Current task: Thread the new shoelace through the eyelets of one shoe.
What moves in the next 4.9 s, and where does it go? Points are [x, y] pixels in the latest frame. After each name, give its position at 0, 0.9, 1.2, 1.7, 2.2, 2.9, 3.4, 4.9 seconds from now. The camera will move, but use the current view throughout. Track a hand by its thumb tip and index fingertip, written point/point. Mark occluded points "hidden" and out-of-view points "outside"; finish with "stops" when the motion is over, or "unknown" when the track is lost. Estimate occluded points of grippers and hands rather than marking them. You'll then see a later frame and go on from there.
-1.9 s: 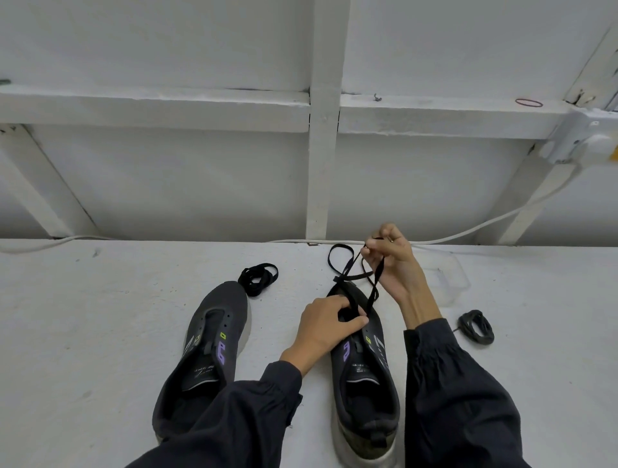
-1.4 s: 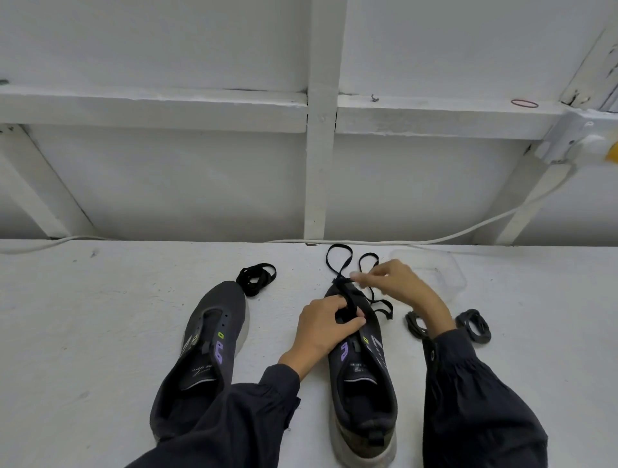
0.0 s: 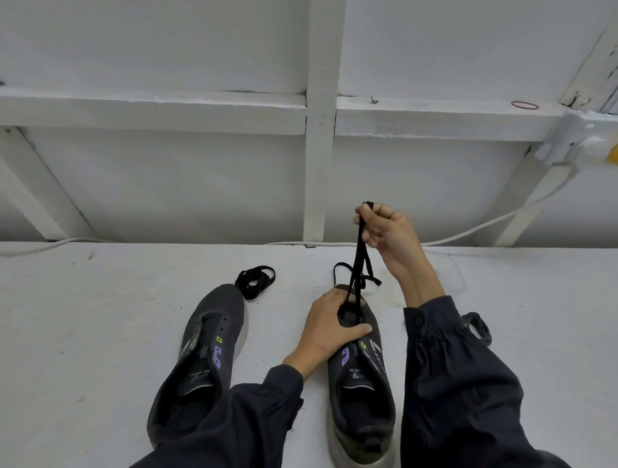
black flat shoelace: [360, 259] [343, 254] [350, 266] [352, 270] [357, 274] [354, 291] [350, 282] [370, 321]
left hand: [372, 325]/[365, 304] [369, 327]/[362, 311] [372, 326]/[359, 314] [370, 320]/[353, 308] [351, 296]/[354, 291] [310, 329]/[309, 314] [338, 279]/[337, 274] [369, 295]/[368, 297]
right hand: [358, 207]/[356, 212] [353, 226]/[358, 237] [336, 290]/[349, 299] [345, 280]/[350, 281] [365, 288]/[362, 274] [396, 333]/[397, 340] [355, 281]/[352, 272] [388, 312]/[368, 305]

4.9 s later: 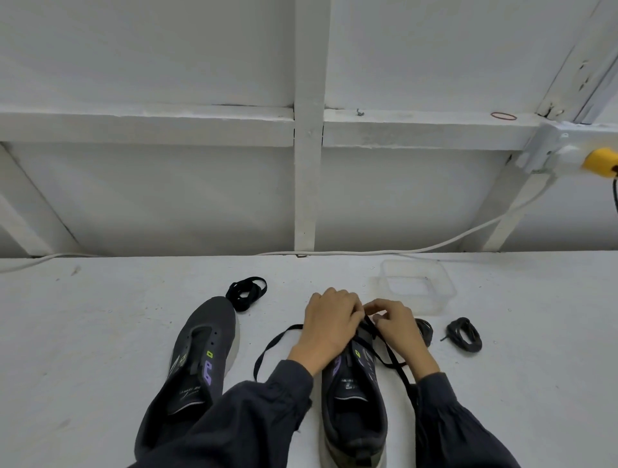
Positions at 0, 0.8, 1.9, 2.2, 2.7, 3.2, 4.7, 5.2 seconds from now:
black flat shoelace: [362, 330] [349, 326] [341, 328] [345, 329] [353, 331] [357, 335] [351, 334] [351, 334]
left hand: [360, 304]/[359, 306] [341, 298]/[347, 291] [310, 303]/[314, 306] [316, 305]/[319, 307] [339, 294]/[344, 300] [340, 304]/[344, 303] [345, 337]/[348, 336] [352, 345]/[354, 340]
right hand: [380, 320]/[360, 313] [342, 296]/[344, 294] [355, 289]/[349, 286] [358, 276]/[353, 278] [354, 290]/[352, 289] [347, 312]/[343, 293] [365, 338]/[358, 334] [358, 338]/[363, 337]

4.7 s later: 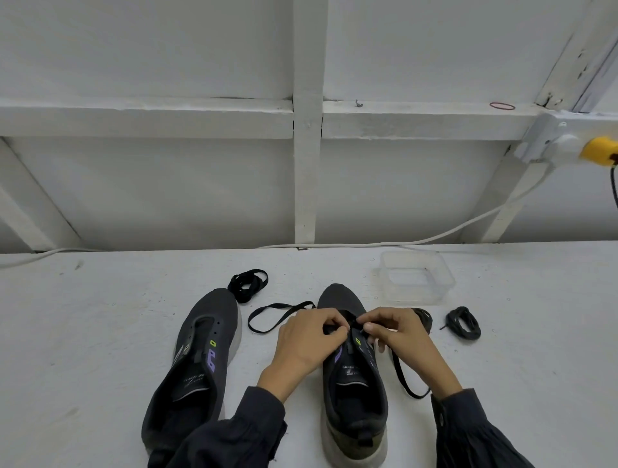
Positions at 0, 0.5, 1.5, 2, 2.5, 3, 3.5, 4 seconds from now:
black flat shoelace: [351, 323] [351, 323] [331, 316] [325, 319] [330, 320] [334, 318] [328, 319] [338, 317]
left hand: [345, 325]/[349, 324] [352, 334]/[355, 328] [341, 318]/[338, 325] [320, 324]/[327, 323] [328, 324]/[328, 326] [329, 320]/[331, 323] [350, 331]/[341, 320] [333, 326]/[343, 312]
right hand: [365, 326]/[359, 323] [358, 326]/[363, 326] [353, 328]/[344, 324] [338, 332]/[342, 334] [334, 335]/[333, 326] [332, 334]/[335, 327] [337, 329]/[335, 324] [349, 311]/[349, 311]

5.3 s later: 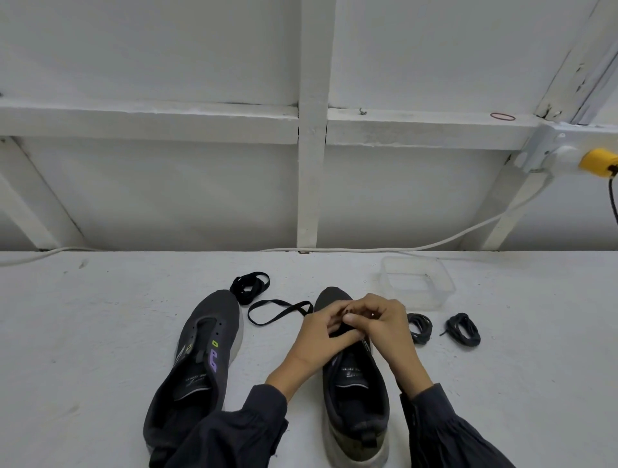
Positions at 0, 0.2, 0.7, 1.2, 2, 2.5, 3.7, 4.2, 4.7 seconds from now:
black flat shoelace: [333, 317] [348, 316] [345, 299] [345, 306] [348, 301] [353, 303] [347, 306] [346, 271] [345, 294]
left hand: [362, 331]/[361, 306] [364, 329]/[363, 316] [354, 316]/[360, 313] [362, 321]/[362, 321] [358, 312]/[358, 320] [364, 308]/[366, 306] [365, 316]/[362, 323] [364, 324]/[360, 320] [364, 318]/[358, 322]
right hand: [346, 317]/[344, 313] [348, 302]/[348, 300] [351, 251]/[353, 239] [343, 296]/[349, 301] [352, 258]/[352, 276] [345, 289]/[352, 299] [339, 299]/[350, 315] [347, 232]/[352, 240] [349, 295]/[358, 320]

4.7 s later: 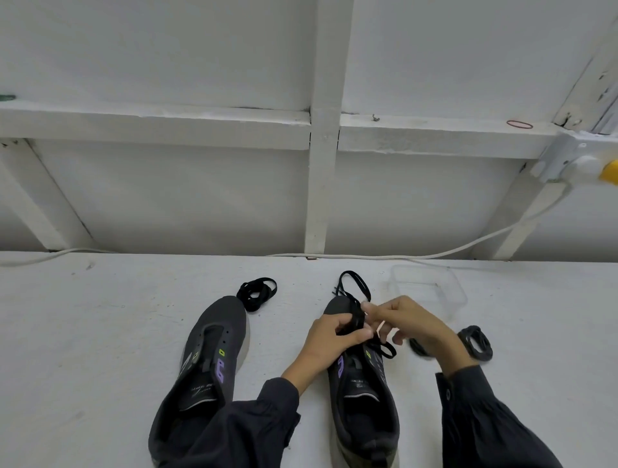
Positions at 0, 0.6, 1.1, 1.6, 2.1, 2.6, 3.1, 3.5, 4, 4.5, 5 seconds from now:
black flat shoelace: [355, 304] [357, 298] [357, 284] [352, 297] [354, 289] [354, 289] [347, 288] [352, 309] [353, 320] [353, 321] [358, 332]
left hand: [375, 330]/[368, 333] [376, 338]/[370, 331] [372, 340]/[368, 326] [373, 338]/[366, 324] [374, 340]/[367, 324] [372, 341]/[352, 331] [361, 312]/[357, 308] [313, 317]/[310, 304] [312, 331]/[311, 308] [317, 317]/[325, 313] [295, 353]/[305, 355]
right hand: [359, 305]/[368, 331] [357, 280]/[368, 289] [360, 249]/[354, 260] [347, 302]/[366, 317] [348, 267]/[348, 267] [351, 266]/[349, 264] [337, 270]/[342, 268] [394, 315]/[383, 290] [389, 333]/[375, 309] [372, 313]/[356, 306] [383, 340]/[378, 332]

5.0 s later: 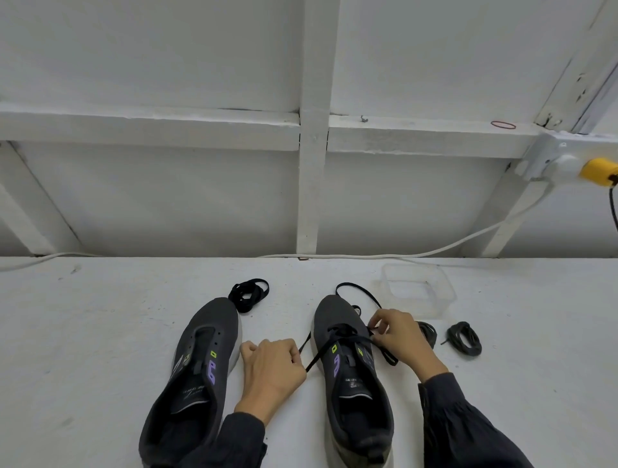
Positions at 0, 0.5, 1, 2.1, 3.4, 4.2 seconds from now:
black flat shoelace: [350, 331] [353, 335] [350, 335] [349, 339] [352, 344] [352, 344]
left hand: [287, 353]/[298, 354] [278, 340]/[298, 330] [289, 330]/[311, 299] [315, 312]/[327, 310] [357, 351]/[360, 339] [358, 349]/[357, 347]
right hand: [374, 338]/[370, 331] [391, 344]/[384, 342] [377, 332]/[370, 321] [385, 325]/[373, 315] [371, 355]/[371, 357] [358, 345]/[367, 353]

